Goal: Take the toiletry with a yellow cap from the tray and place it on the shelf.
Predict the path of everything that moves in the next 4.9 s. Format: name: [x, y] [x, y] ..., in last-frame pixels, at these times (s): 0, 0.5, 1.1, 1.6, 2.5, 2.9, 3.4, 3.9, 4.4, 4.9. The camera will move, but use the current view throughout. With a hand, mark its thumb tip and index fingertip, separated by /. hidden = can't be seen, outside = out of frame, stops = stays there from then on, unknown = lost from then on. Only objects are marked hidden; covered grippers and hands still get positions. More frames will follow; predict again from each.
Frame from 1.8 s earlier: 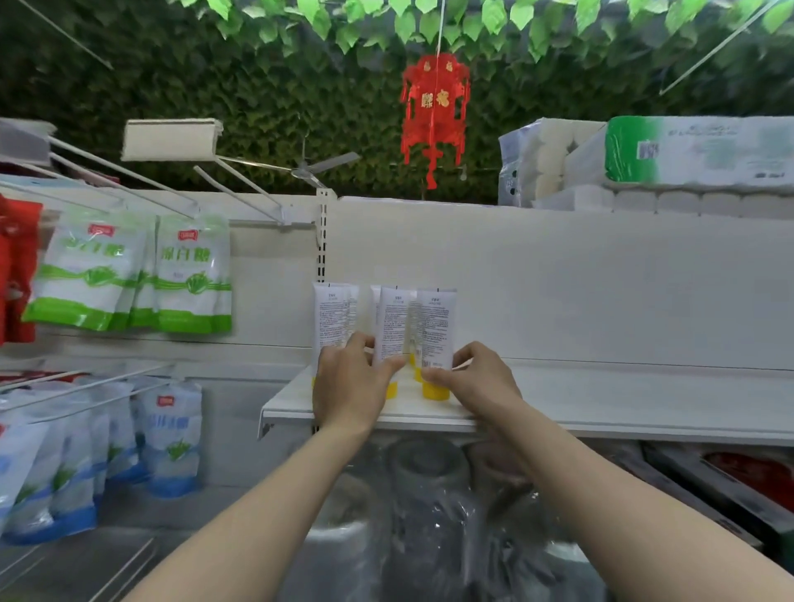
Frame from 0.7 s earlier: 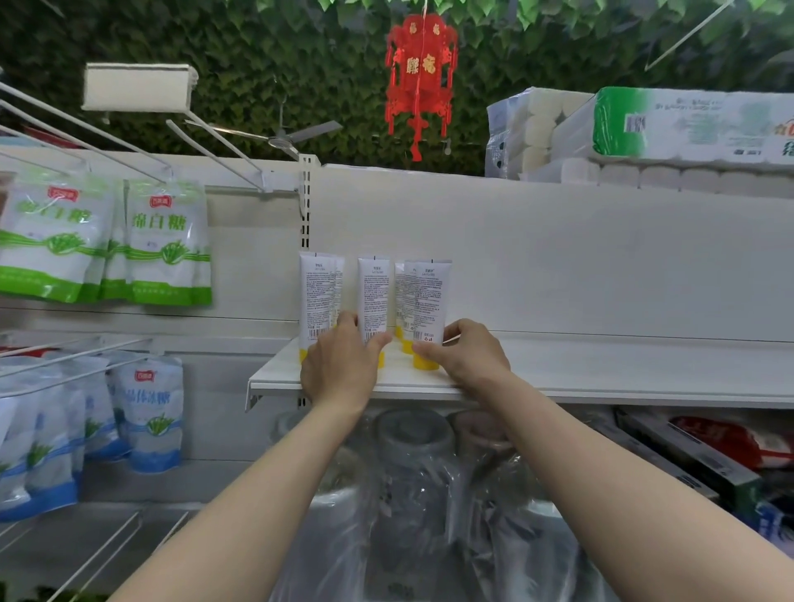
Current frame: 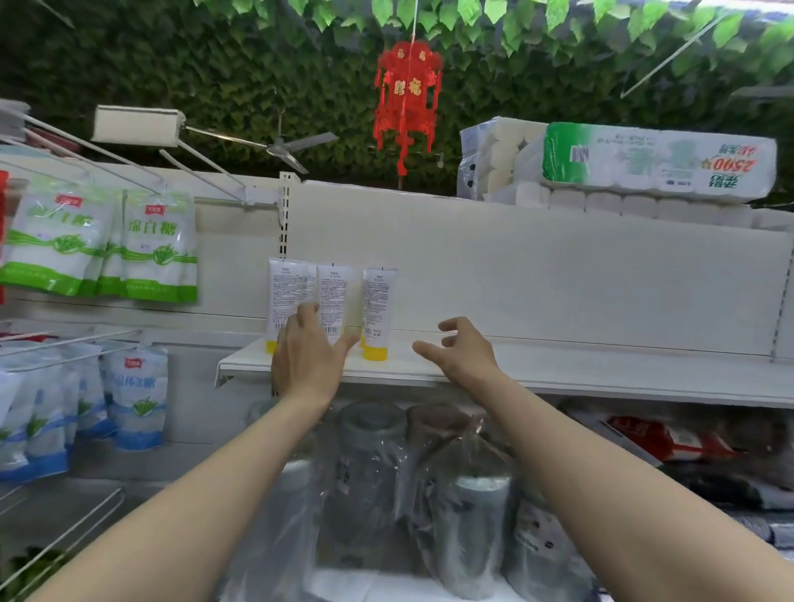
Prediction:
left hand: [356, 331]/[315, 310] [723, 441]/[649, 405] outside outside outside outside outside outside outside outside
right hand: [415, 343]/[441, 328] outside outside outside outside outside outside outside outside outside

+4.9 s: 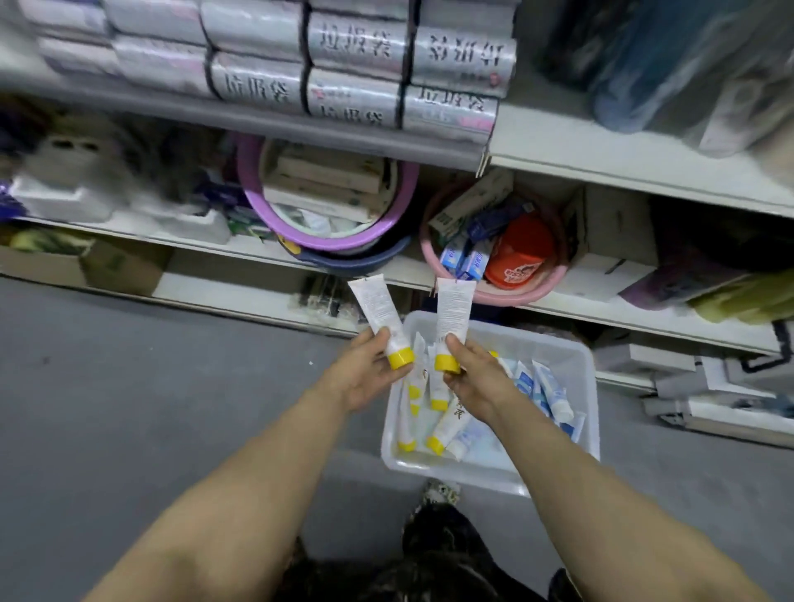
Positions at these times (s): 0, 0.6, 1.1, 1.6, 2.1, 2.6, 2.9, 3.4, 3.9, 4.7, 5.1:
white tube with yellow cap: [383, 321] outside hidden hidden outside outside outside outside outside outside outside
white tube with yellow cap: [452, 324] outside hidden hidden outside outside outside outside outside outside outside
left hand: [390, 333]/[398, 329] outside unknown
right hand: [445, 337]/[441, 337] outside unknown

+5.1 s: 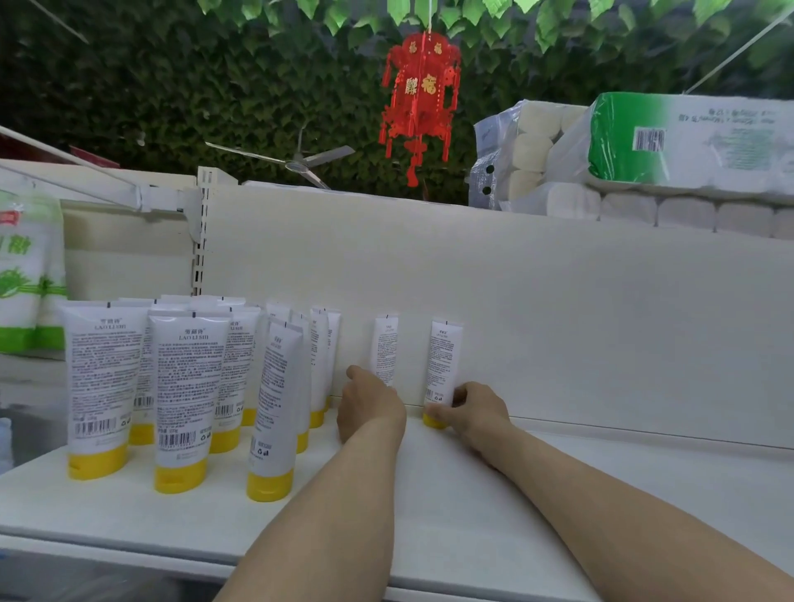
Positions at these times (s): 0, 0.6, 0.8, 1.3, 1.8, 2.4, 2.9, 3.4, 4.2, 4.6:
left hand: [384, 388]/[362, 380] [495, 416]/[415, 407] outside/[661, 462] unknown
right hand: [425, 408]/[446, 404] [668, 454]/[684, 442] outside unknown

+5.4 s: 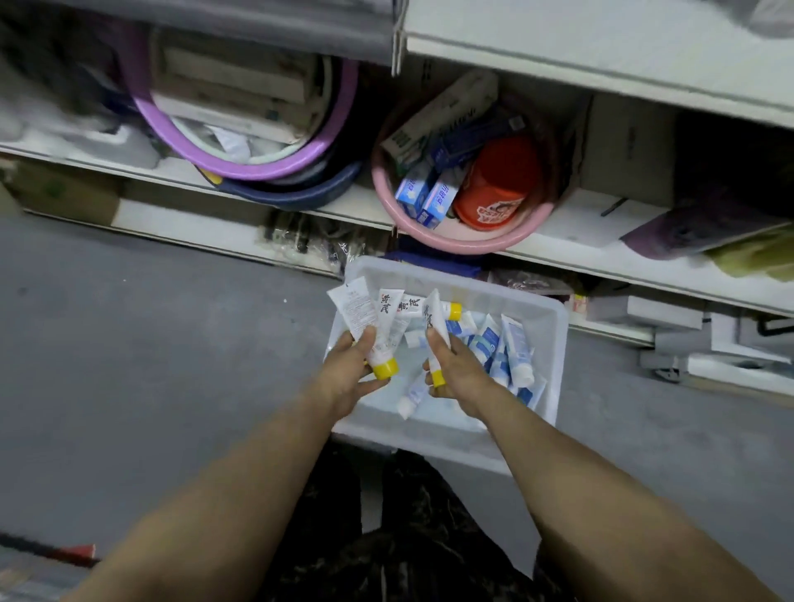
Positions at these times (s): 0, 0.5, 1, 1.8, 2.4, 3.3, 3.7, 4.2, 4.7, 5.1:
white tube with yellow cap: [362, 325] [111, 180] hidden hidden hidden hidden hidden hidden hidden hidden
white tube with yellow cap: [435, 338] [234, 218] hidden hidden hidden hidden hidden hidden hidden hidden
left hand: [373, 330]/[378, 332] [118, 198]/[132, 192] unknown
right hand: [429, 330]/[426, 343] [234, 218]/[242, 217] unknown

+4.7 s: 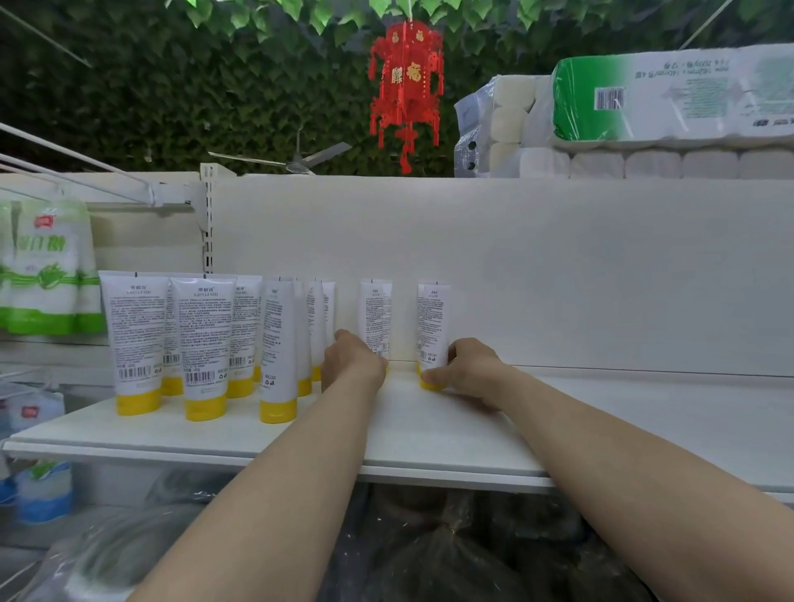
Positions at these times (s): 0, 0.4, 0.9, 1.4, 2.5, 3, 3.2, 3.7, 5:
white tube with yellow cap: [375, 325] [375, 325] [376, 326] [376, 326] [395, 338] stops
left hand: [380, 355]/[352, 348] [382, 356]/[353, 347] [385, 355]/[353, 348] [386, 358]/[356, 351] outside unknown
right hand: [424, 378]/[435, 371] [423, 376]/[435, 366] [420, 375]/[434, 367] [421, 376]/[438, 368] outside unknown

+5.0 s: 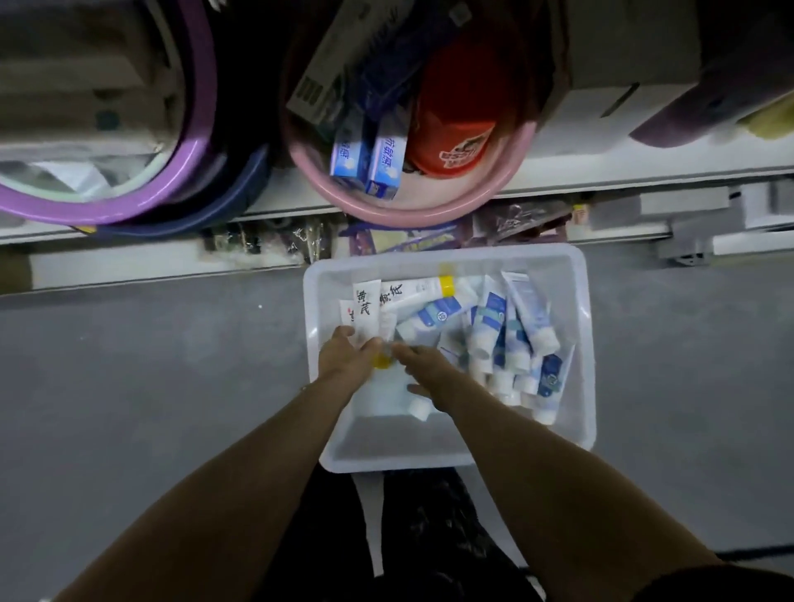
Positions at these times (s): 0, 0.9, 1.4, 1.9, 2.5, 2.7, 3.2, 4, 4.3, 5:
white tube with yellow cap: [367, 315] [363, 331] [340, 341] outside hidden hidden hidden hidden hidden hidden
white tube with yellow cap: [387, 333] [391, 338] [400, 348] [82, 446] hidden hidden hidden hidden hidden hidden
left hand: [378, 336]/[353, 330] [381, 339]/[367, 350] [355, 358]/[353, 363] outside unknown
right hand: [391, 345]/[391, 357] [391, 339]/[388, 354] [390, 357]/[393, 360] [46, 497]/[113, 436] unknown

